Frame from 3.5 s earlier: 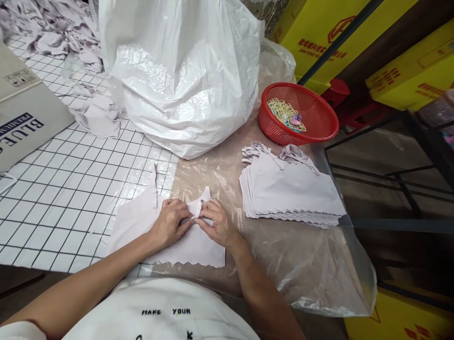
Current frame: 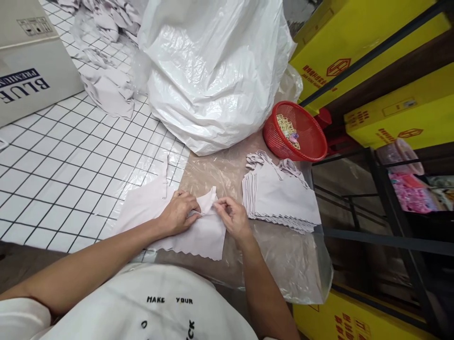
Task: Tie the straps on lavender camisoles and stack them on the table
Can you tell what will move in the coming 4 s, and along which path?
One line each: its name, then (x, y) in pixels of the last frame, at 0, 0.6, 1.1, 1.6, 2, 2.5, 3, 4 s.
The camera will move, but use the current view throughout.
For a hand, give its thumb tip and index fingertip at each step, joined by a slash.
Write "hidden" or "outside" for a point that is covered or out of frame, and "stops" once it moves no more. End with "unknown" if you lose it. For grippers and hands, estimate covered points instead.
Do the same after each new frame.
lavender camisole: (172, 229) (178, 234) (172, 216) (173, 229) (172, 241) (201, 245) (225, 203) (217, 216)
left hand: (200, 214)/(199, 214) (129, 232)/(116, 237) (67, 183)/(71, 163) (123, 232)/(118, 224) (171, 251)/(165, 247) (223, 252)/(203, 243) (242, 205)/(249, 170) (204, 219)/(215, 203)
right hand: (214, 206)/(218, 214) (224, 251)/(229, 262) (276, 242)/(268, 228) (229, 239)/(227, 235) (187, 248)/(180, 240) (193, 260)/(212, 232) (262, 190)/(251, 195) (231, 223)/(230, 206)

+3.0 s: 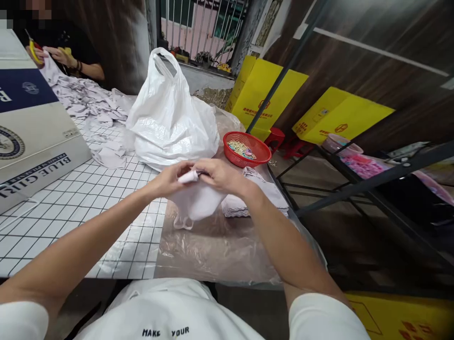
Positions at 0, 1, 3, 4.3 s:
lavender camisole: (195, 198) (200, 222) (219, 159) (219, 159)
lavender camisole: (111, 155) (111, 155) (111, 157) (133, 197)
left hand: (194, 187)/(196, 170) (189, 221)/(194, 207) (136, 179)/(136, 177) (111, 192)/(101, 202)
right hand: (200, 175)/(195, 179) (211, 221)/(208, 208) (173, 188)/(174, 192) (136, 222)/(140, 211)

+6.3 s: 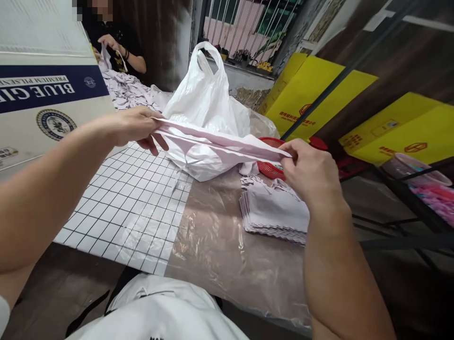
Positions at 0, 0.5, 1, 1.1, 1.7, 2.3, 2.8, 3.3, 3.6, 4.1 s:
lavender camisole: (221, 146) (188, 236) (189, 240) (188, 238) (194, 237) (197, 234) (198, 231) (197, 235) (195, 231) (208, 237)
right hand: (281, 160)/(274, 157) (239, 264)/(229, 258) (231, 271)/(231, 273) (228, 255)/(229, 259) (217, 220)/(216, 213) (190, 243)/(191, 238) (180, 227)/(182, 233) (184, 221)/(183, 226) (182, 221)/(181, 226) (184, 217)/(183, 221)

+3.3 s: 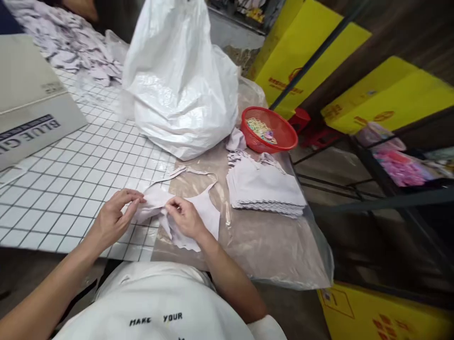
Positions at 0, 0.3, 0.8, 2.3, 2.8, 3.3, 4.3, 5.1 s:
lavender camisole: (182, 219) (179, 216) (194, 220) (175, 207) (175, 244) (175, 203) (165, 191) (155, 195)
left hand: (140, 202)/(144, 207) (162, 219)/(160, 227) (164, 206)/(160, 206) (161, 208)/(165, 202) (142, 211)/(136, 215) unknown
right hand: (165, 207)/(165, 212) (162, 207)/(162, 212) (164, 203)/(164, 208) (187, 185)/(183, 189) (213, 220)/(217, 228) (214, 206)/(219, 215) (186, 179)/(177, 171) (187, 173)/(182, 173)

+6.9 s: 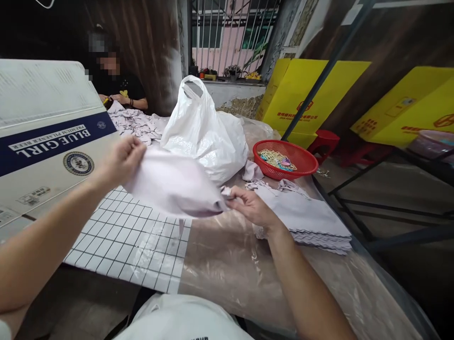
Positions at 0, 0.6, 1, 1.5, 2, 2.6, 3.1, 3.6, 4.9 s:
lavender camisole: (174, 184) (181, 234) (183, 233) (185, 224) (185, 232) (188, 242) (187, 245) (188, 244) (184, 242)
left hand: (142, 145)/(137, 153) (156, 223)/(154, 218) (147, 231)/(150, 234) (148, 218)/(145, 224) (141, 215)/(135, 222) (174, 225)/(175, 225) (180, 229)/(179, 232) (178, 226)/(177, 229) (160, 220)/(156, 222)
right hand: (229, 201)/(230, 205) (212, 223)/(210, 220) (210, 245)/(214, 248) (232, 219)/(228, 216) (243, 237)/(238, 235) (210, 252)/(204, 250) (194, 228)/(194, 233) (192, 208)/(193, 209) (214, 230)/(211, 224)

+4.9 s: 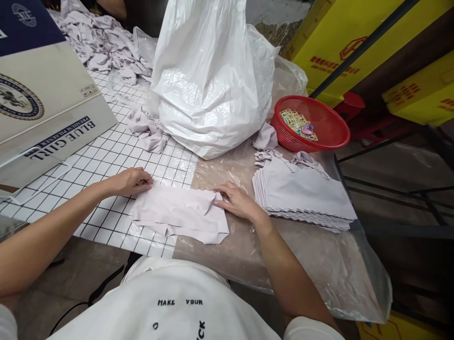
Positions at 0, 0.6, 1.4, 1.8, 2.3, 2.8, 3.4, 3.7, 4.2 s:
lavender camisole: (181, 212) (188, 212) (211, 173) (190, 184) (130, 224) (199, 226) (171, 188) (187, 184) (226, 173)
left hand: (152, 188)/(148, 189) (154, 187)/(145, 187) (142, 161)/(135, 163) (44, 109)/(46, 111) (194, 159)/(198, 160) (199, 204)/(206, 194) (133, 153)/(157, 153) unknown
right hand: (215, 201)/(213, 194) (221, 197)/(222, 197) (274, 172)/(278, 164) (301, 188)/(313, 164) (114, 338)/(93, 331) (204, 196)/(211, 187) (227, 214)/(225, 213) (286, 192)/(286, 188) (332, 215)/(328, 218)

